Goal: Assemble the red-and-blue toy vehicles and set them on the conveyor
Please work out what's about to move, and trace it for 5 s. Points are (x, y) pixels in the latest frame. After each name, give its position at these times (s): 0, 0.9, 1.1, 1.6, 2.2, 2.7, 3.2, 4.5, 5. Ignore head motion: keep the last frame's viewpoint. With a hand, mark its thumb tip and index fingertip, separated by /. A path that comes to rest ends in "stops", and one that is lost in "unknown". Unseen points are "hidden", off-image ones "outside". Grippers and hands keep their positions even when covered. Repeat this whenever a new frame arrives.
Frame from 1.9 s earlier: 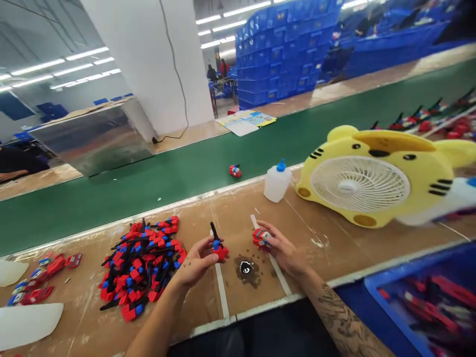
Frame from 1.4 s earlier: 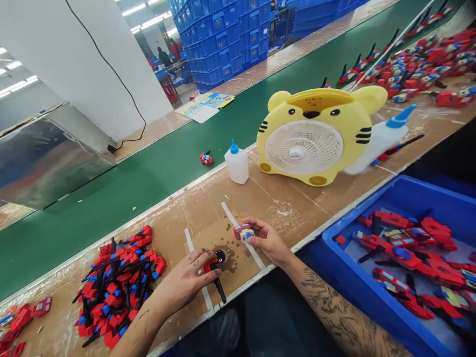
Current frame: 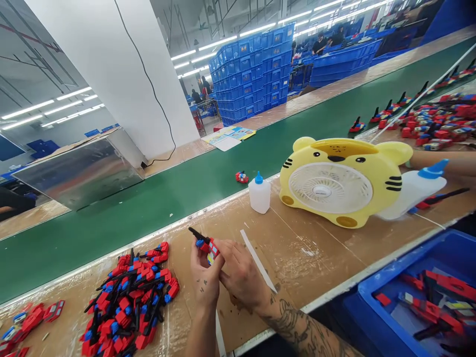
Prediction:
red toy truck body: (213, 252) (202, 203) (201, 201) (188, 198) stops
red-blue toy arm with black barrel: (202, 244) (199, 195) (199, 192) (186, 194) stops
right hand: (218, 264)/(214, 239) (247, 234)/(246, 225) (246, 234)/(245, 226) (245, 233)/(245, 227) (216, 224)/(222, 233) stops

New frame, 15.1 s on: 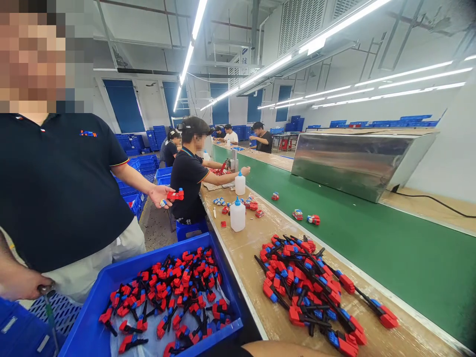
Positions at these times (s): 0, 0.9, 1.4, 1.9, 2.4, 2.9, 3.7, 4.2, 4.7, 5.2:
red toy truck body: hidden hidden hidden hidden outside outside outside outside (418, 265) outside
red-blue toy arm with black barrel: hidden (251, 199) (243, 203) outside outside outside outside outside (412, 250) outside
red toy truck body: (314, 219) (314, 219) (314, 219) (314, 219) (314, 219) (314, 219) (314, 219) (314, 219) (401, 268) hidden

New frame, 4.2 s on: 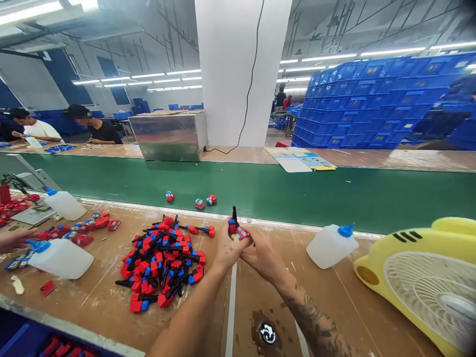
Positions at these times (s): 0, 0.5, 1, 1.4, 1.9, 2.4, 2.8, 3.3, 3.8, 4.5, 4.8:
red toy truck body: (240, 233) (215, 189) (254, 198) (300, 209) stops
red-blue toy arm with black barrel: (233, 225) (212, 179) (240, 195) (295, 204) stops
red toy truck body: (212, 199) (235, 208) (271, 222) (291, 259) (314, 295) (340, 302) (344, 299) (335, 307) (308, 271) (246, 199) (255, 206)
red-blue toy arm with black barrel: (207, 231) (207, 231) (210, 230) (213, 228) (226, 241) (256, 302) (290, 351) (295, 296) (284, 259) (245, 191) (258, 198)
red toy truck body: (199, 203) (199, 203) (199, 203) (199, 203) (199, 203) (199, 203) (199, 203) (199, 203) (199, 203) (259, 205) (283, 224)
left hand: (250, 236)/(238, 220) (219, 197)/(213, 183) (240, 205)/(238, 199) (215, 234)/(217, 229) (218, 251)/(227, 247) (237, 288)/(250, 293) (260, 341)/outside (261, 302)/(265, 282) (267, 275)/(260, 253) (244, 204)/(240, 196) (255, 206)/(251, 202)
right hand: (243, 245)/(240, 228) (215, 203)/(214, 196) (267, 238)/(268, 217) (284, 267)/(285, 250) (305, 299)/(294, 270) (320, 301)/(311, 278) (317, 299)/(310, 277) (293, 321)/(293, 282) (270, 286)/(275, 259) (255, 211)/(256, 204) (273, 230)/(277, 222)

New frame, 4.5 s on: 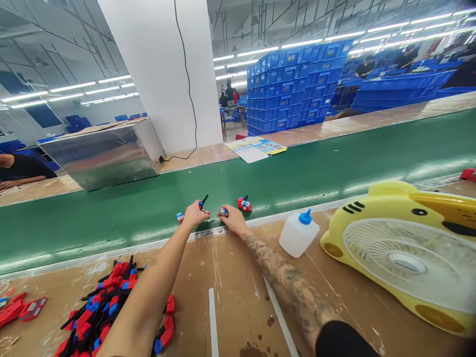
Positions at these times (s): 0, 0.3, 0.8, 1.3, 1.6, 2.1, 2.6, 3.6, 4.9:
red toy truck body: (205, 212) (218, 216) (229, 225) stops
red-blue toy arm with black barrel: (201, 204) (219, 206) (225, 222) stops
red toy truck body: (223, 212) (244, 234) (261, 293) (269, 315) (278, 323) (293, 321) (294, 322) (262, 330) (206, 234)
red-blue toy arm with black barrel: hidden hidden (164, 312) (186, 346) (191, 356) outside outside (239, 331) (200, 222)
red toy truck body: (180, 217) (180, 217) (180, 217) (180, 217) (180, 217) (180, 217) (180, 217) (180, 217) (241, 204)
left hand: (209, 215)/(203, 206) (222, 212)/(218, 208) (166, 316)/(168, 304) outside/(191, 346) outside/(196, 348) outside outside outside/(240, 317) (213, 241)/(205, 217)
right hand: (221, 219)/(220, 211) (238, 242)/(241, 230) (268, 292)/(258, 271) (278, 329)/(265, 291) (294, 345)/(273, 296) (311, 324)/(292, 314) (315, 334)/(293, 309) outside/(266, 313) (237, 203)/(238, 200)

